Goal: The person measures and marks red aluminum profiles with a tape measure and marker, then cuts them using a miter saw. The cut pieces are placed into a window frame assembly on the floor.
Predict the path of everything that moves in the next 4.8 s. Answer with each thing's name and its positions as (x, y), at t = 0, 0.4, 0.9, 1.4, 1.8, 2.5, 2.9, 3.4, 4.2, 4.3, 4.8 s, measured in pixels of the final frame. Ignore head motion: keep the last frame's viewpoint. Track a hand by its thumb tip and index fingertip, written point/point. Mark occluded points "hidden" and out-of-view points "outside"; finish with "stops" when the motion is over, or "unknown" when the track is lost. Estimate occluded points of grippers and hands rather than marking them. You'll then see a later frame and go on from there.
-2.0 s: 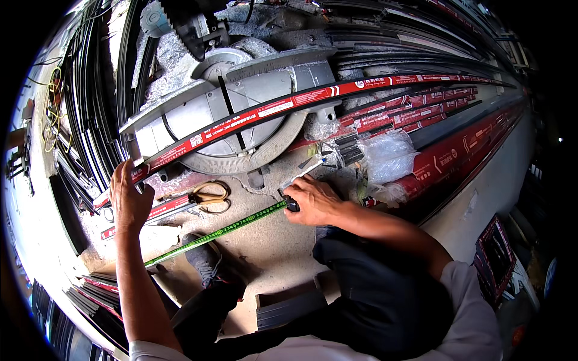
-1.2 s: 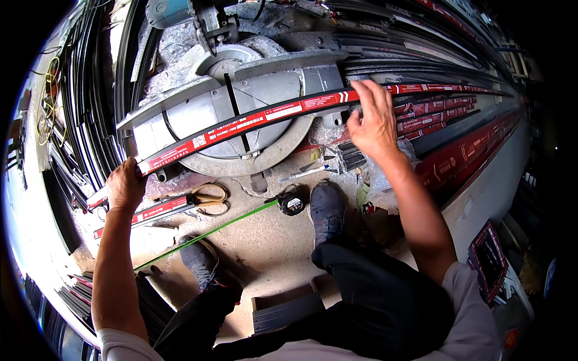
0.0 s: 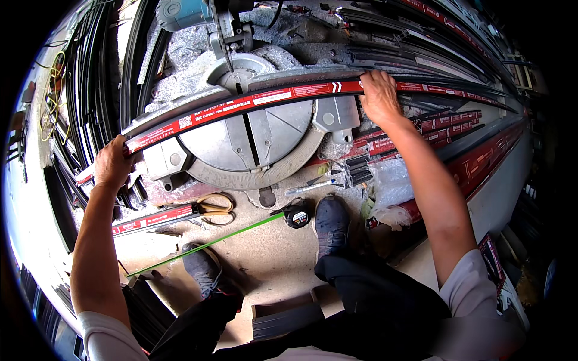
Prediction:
long red aluminum profile: (312, 90) (309, 90) (310, 90) (313, 91) (319, 89) (239, 104) stops
miter saw with teal handle: (217, 20) (217, 20) (217, 20) (217, 20) outside (281, 80) (283, 83) stops
left hand: (131, 156)/(124, 147) (131, 155)/(124, 146) (137, 149)/(136, 147) (137, 148)/(136, 147) stops
right hand: (362, 94)/(363, 79) (362, 92)/(361, 79) (363, 93)/(361, 76) outside unknown

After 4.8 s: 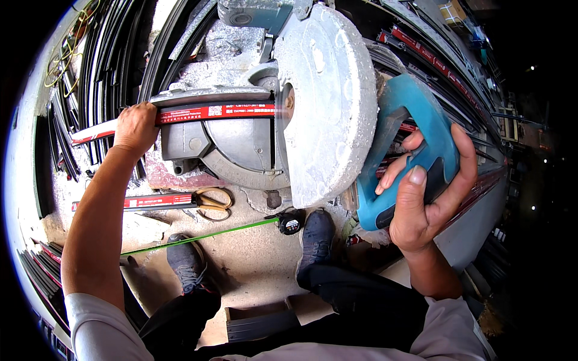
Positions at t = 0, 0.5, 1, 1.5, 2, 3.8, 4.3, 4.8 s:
long red aluminum profile: (256, 110) (257, 110) (258, 110) (257, 110) (256, 110) (412, 127) stops
miter saw with teal handle: (324, 106) (327, 101) (326, 102) (325, 104) (324, 105) (307, 84) (300, 91) (305, 119)
left hand: (151, 120)/(148, 118) (149, 122)/(149, 116) (151, 122)/(150, 115) (150, 122)/(149, 117) (151, 123)/(150, 116) (138, 120)/(139, 115) (138, 118)/(139, 117) (145, 124)/(143, 117)
right hand: (413, 170)/(456, 124) (424, 157)/(460, 110) (420, 160)/(458, 114) (412, 165)/(455, 119) (415, 168)/(452, 121) (367, 182)/(414, 145) (354, 190)/(400, 160) (361, 190)/(396, 159)

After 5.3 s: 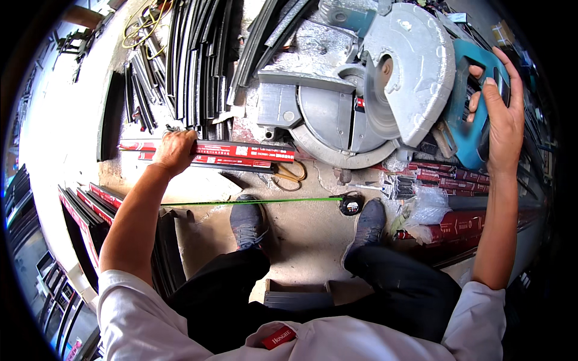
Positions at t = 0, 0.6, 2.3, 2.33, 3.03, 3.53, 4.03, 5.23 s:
black tape measure with green blade: (351, 204) (351, 204) (351, 204) (351, 204) (351, 204) (351, 204) (346, 203) (312, 236)
miter saw with teal handle: (406, 77) (403, 48) (412, 11) (414, 14) (397, 20) stops
red and black window frame: (98, 221) (98, 221) (137, 263) (136, 262) (127, 254) stops
left hand: (192, 150)/(190, 144) (195, 152)/(199, 145) (162, 278)/(149, 281) (161, 276)/(149, 279) (147, 271)/(138, 275) (139, 271)/(129, 273) (217, 274)/(207, 268) (207, 283)/(203, 276)
right hand: (489, 79)/(490, 52) (489, 39)/(487, 21) unknown

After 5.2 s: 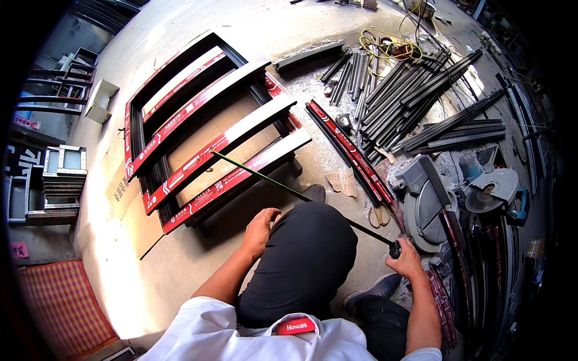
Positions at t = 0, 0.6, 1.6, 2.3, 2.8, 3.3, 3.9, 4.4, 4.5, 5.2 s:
black tape measure with green blade: (396, 249) (345, 154) (313, 123) stops
left hand: (280, 220)/(279, 213) (257, 193)/(250, 179) (239, 168)/(237, 169) (234, 167)/(233, 167) stops
right hand: (390, 257)/(397, 243) (357, 168)/(354, 148) (321, 134)/(316, 116) (314, 133)/(309, 114) stops

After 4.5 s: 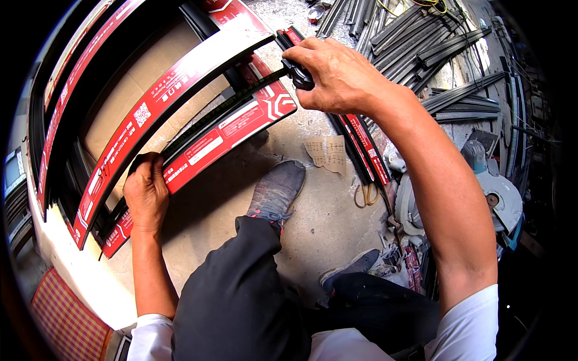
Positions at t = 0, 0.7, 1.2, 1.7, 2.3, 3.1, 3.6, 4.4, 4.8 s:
black tape measure with green blade: (298, 74) (296, 75) (296, 75) (295, 75) (295, 74) (414, 199) (412, 269) (368, 248) (370, 254)
left hand: (158, 159)/(158, 158) (158, 159)/(157, 158) (158, 158)/(157, 159) (158, 159)/(157, 159) (157, 159)/(157, 158) (236, 193)/(234, 193) (313, 200)/(322, 199) (374, 232)/(377, 225) (370, 237)/(375, 228)
right hand: (299, 89)/(297, 60) (297, 90)/(295, 59) (297, 91)/(292, 59) (295, 92)/(294, 61) (293, 92)/(292, 61) (400, 210)/(411, 178) (404, 278)/(411, 260) (356, 251)/(365, 240) (359, 255)/(368, 247)

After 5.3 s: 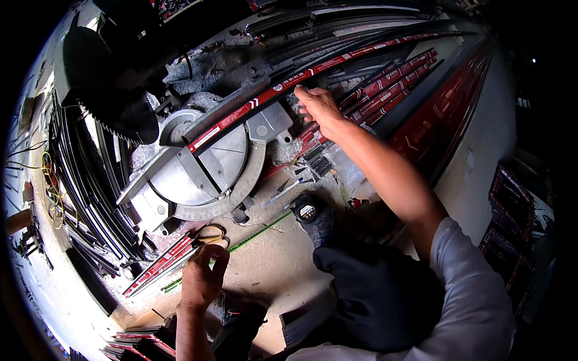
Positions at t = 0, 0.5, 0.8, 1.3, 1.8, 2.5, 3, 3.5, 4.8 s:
long red aluminum profile: (298, 78) (302, 77) (303, 79) (289, 100) (278, 115) (268, 119) (254, 137) (238, 148) (232, 157)
black tape measure with green blade: (306, 209) (306, 209) (306, 209) (306, 209) (306, 209) (306, 209) (306, 211) (306, 211) (275, 173)
left hand: (227, 257)/(223, 254) (240, 213)/(239, 218) (220, 196)/(230, 200) (210, 172)/(207, 164) (197, 174)/(206, 174) (133, 230)/(137, 224) (126, 247)/(129, 243) (118, 255)/(121, 252) (116, 262)/(124, 260)
right hand: (292, 87)/(299, 96) (295, 74)/(296, 78) (300, 74)/(303, 78) (315, 81)/(313, 84) (306, 94)/(305, 98) (256, 193)/(258, 188) (311, 225)/(302, 201) (310, 220)/(295, 200) (279, 184)/(261, 163)

